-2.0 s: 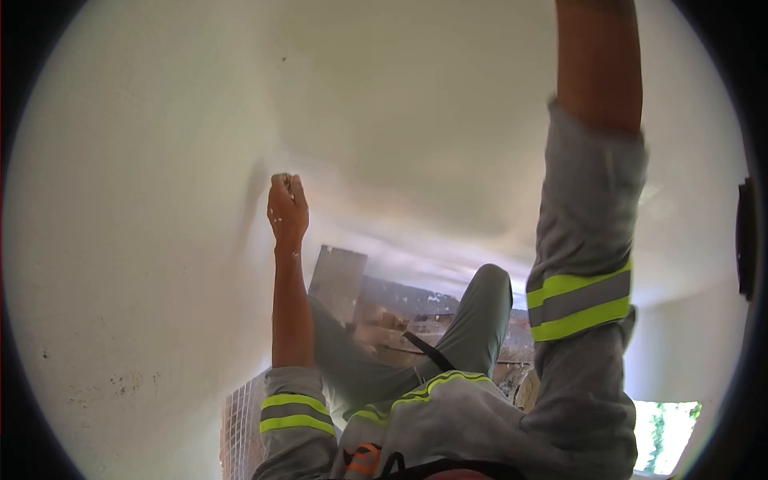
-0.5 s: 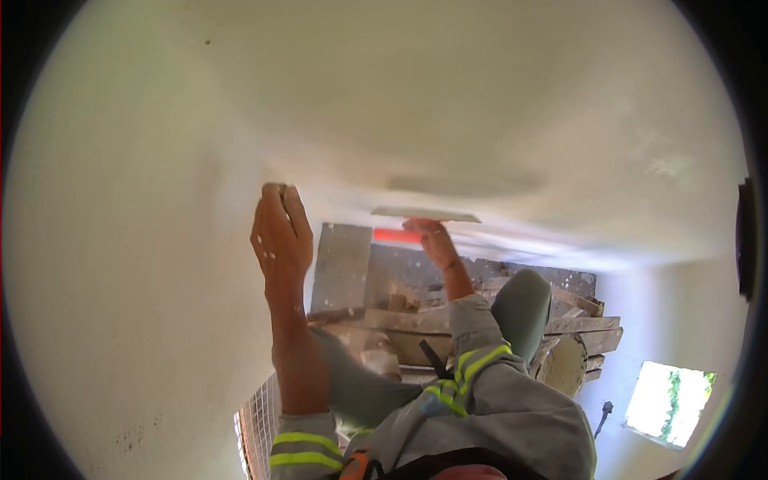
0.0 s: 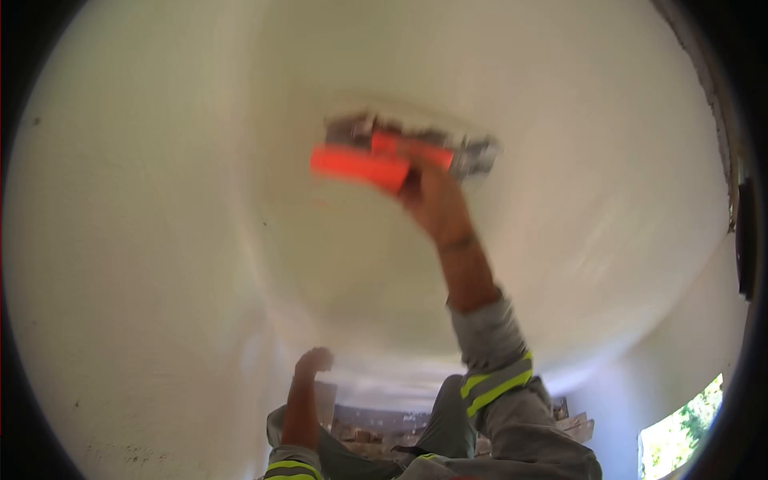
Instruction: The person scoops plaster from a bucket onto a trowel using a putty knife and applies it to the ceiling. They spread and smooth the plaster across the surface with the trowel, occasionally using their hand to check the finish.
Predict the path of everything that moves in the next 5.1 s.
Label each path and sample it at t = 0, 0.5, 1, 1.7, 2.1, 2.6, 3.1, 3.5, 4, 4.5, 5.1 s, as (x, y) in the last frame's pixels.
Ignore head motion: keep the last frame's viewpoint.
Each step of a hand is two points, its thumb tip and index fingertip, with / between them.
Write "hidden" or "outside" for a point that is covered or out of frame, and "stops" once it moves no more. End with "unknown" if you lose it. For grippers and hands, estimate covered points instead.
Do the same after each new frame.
rectangular finishing trowel with orange handle: (408, 146) outside (406, 221) (510, 285) (636, 71) (512, 134) (448, 291) (414, 350) (453, 349) (576, 394) (547, 442)
pointed trowel with wooden handle: hidden hidden hidden hidden hidden hidden hidden outside outside (517, 478) outside
round plaster bucket: (526, 463) (526, 463) (526, 463) (526, 463) (526, 463) (526, 463) (526, 463) (526, 463) (526, 463) (526, 463) outside
left hand: (327, 366)/(326, 363) (321, 358)/(317, 357) (338, 357)/(337, 356) (462, 352)/(464, 354) (396, 350)/(391, 360) (407, 332)/(404, 337) (409, 354)/(403, 361) (406, 358)/(409, 361) (454, 361)/(449, 351) (572, 398)/(573, 393) (539, 455)/(540, 451)
right hand: (392, 168)/(385, 147) outside (403, 234)/(406, 222) (520, 311)/(528, 297) (635, 59)/(644, 83) (531, 134)/(542, 114) (451, 300)/(453, 289) (416, 378)/(422, 362) (534, 477)/outside outside outside

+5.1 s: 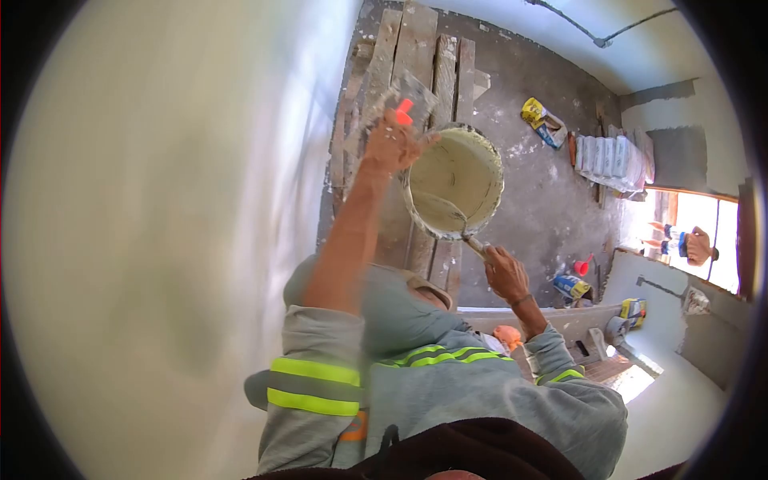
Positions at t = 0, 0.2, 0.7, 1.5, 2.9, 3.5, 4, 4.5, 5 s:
rectangular finishing trowel with orange handle: (394, 118) (399, 117) (400, 105) (380, 107) (333, 144) (364, 128) (389, 125) (349, 105) (378, 112)
pointed trowel with wooden handle: (456, 228) (455, 231) (474, 169) (444, 182) (453, 185) (473, 119) (441, 99) (460, 131) (521, 129)
round plaster bucket: (452, 181) (451, 190) (433, 184) (421, 175) (403, 186) stops
left hand: (411, 142)/(405, 133) (429, 146)/(418, 142) (422, 152)/(416, 147) (419, 141)/(410, 136) (357, 151)/(349, 146) (345, 134)/(355, 120) (362, 127)/(384, 107) (327, 118)/(352, 107) (329, 111)/(358, 96)
right hand: (488, 265)/(488, 253) (488, 267)/(489, 256) (498, 224)/(498, 205) (476, 214)/(474, 201) (495, 229)/(485, 233) (499, 232)/(501, 207) (450, 215)/(470, 192) (477, 235)/(492, 215) (515, 257)/(526, 230)

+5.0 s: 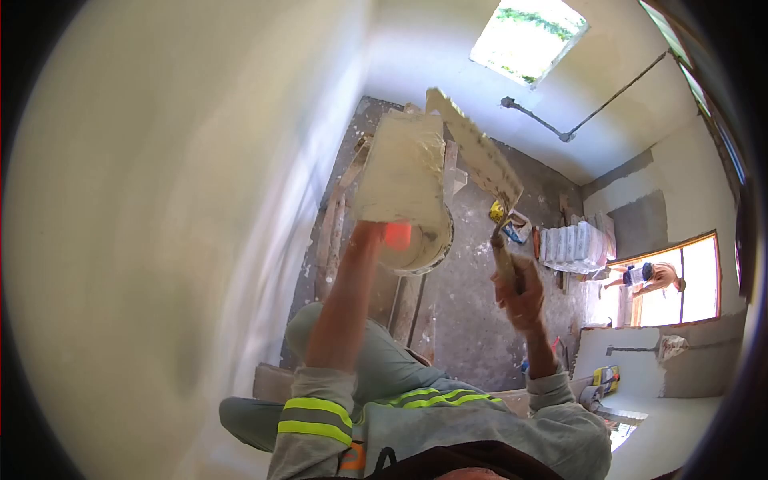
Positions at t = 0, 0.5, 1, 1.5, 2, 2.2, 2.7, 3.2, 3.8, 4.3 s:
rectangular finishing trowel with orange handle: (404, 170) (387, 194) (398, 187) (378, 171) (352, 176) (334, 194) (205, 236) hidden hidden hidden
pointed trowel with wooden handle: (498, 186) (466, 210) (475, 213) (493, 228) (426, 243) (428, 263) hidden hidden hidden hidden
left hand: (373, 163)/(391, 159) (353, 168)/(374, 163) (363, 162)/(386, 156) (349, 151)/(375, 144) (318, 159)/(348, 150) (294, 166)/(328, 154) (168, 303)/(210, 273) unknown
right hand: (499, 278)/(505, 259) (541, 243)/(532, 265) (555, 253)/(543, 276) (563, 264)/(551, 283) (446, 257)/(452, 263) (416, 233)/(412, 225) (250, 243)/(231, 202) unknown

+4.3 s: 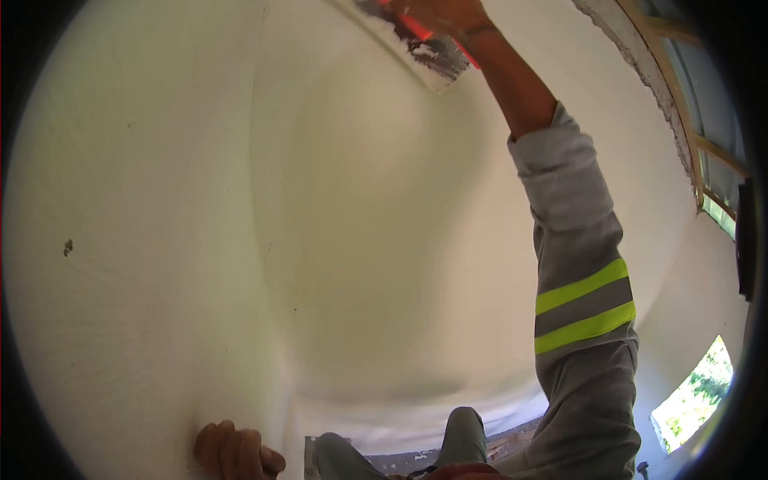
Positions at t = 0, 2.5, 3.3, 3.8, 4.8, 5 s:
rectangular finishing trowel with orange handle: (410, 30) (524, 91) (472, 193) (507, 123) (497, 211) (581, 107)
left hand: (256, 448)/(245, 431) (260, 435)/(242, 418) (258, 423)/(243, 413) (258, 433)/(242, 420) (256, 427)/(242, 414) (265, 420)/(251, 408)
right hand: (391, 7)/(417, 25) (501, 61)/(504, 57) (478, 203)/(472, 184) (499, 107)/(511, 102) (511, 213)/(517, 193) (584, 102)/(590, 115)

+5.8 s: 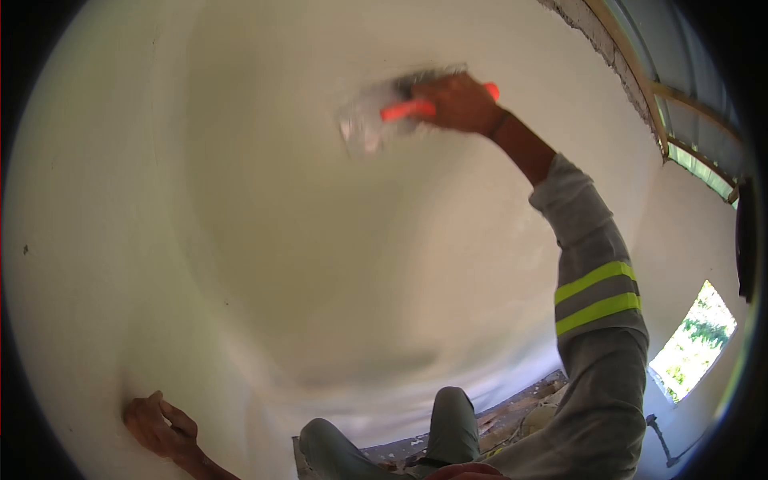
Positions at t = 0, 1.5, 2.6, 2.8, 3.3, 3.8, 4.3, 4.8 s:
rectangular finishing trowel with orange handle: (402, 109) (508, 97) (525, 98) (466, 65) (494, 100) (533, 127) (377, 257) (476, 6)
left hand: (155, 400)/(148, 392) (155, 384)/(150, 380) (152, 378)/(152, 383) (153, 382)/(153, 389) (151, 384)/(154, 396) (152, 376)/(153, 387) (150, 387)/(148, 389) (150, 374)/(153, 386)
right hand: (417, 122)/(419, 104) (513, 101)/(512, 97) (527, 92)/(534, 106) (469, 63)/(477, 71) (508, 116)/(517, 110) (540, 123)/(544, 134) (377, 270)/(375, 260) outside/(485, 6)

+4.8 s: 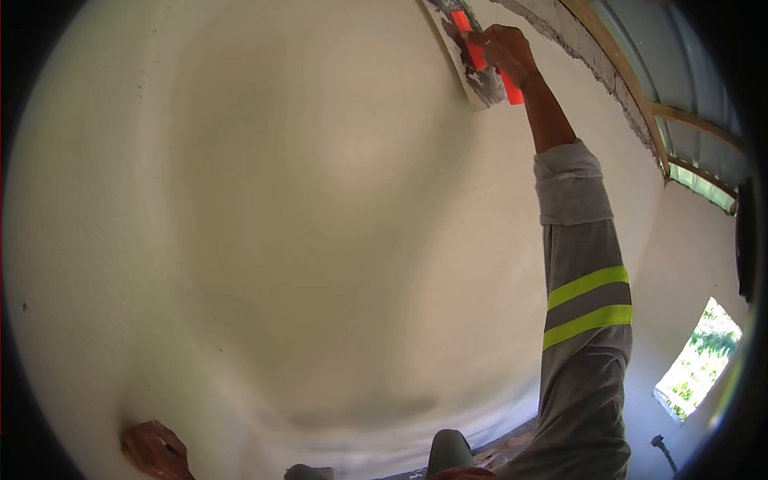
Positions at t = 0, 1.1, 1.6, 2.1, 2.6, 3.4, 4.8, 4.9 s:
rectangular finishing trowel with orange handle: (469, 46) (199, 133) (288, 165) (306, 298) (360, 327) (320, 314) (414, 348) (417, 372)
left hand: (147, 421)/(150, 431) (176, 455)/(153, 453) (164, 460)/(167, 459) (165, 466)/(163, 457) (163, 458)/(161, 450) (159, 446)/(157, 443) (154, 429)/(152, 435) (152, 426)/(151, 434)
right hand: (465, 35)/(479, 45) (198, 143)/(224, 121) (314, 179)/(309, 163) (318, 312)/(298, 297) (381, 338)/(374, 330) (330, 327)/(331, 311) (422, 360)/(417, 354) (427, 379)/(425, 372)

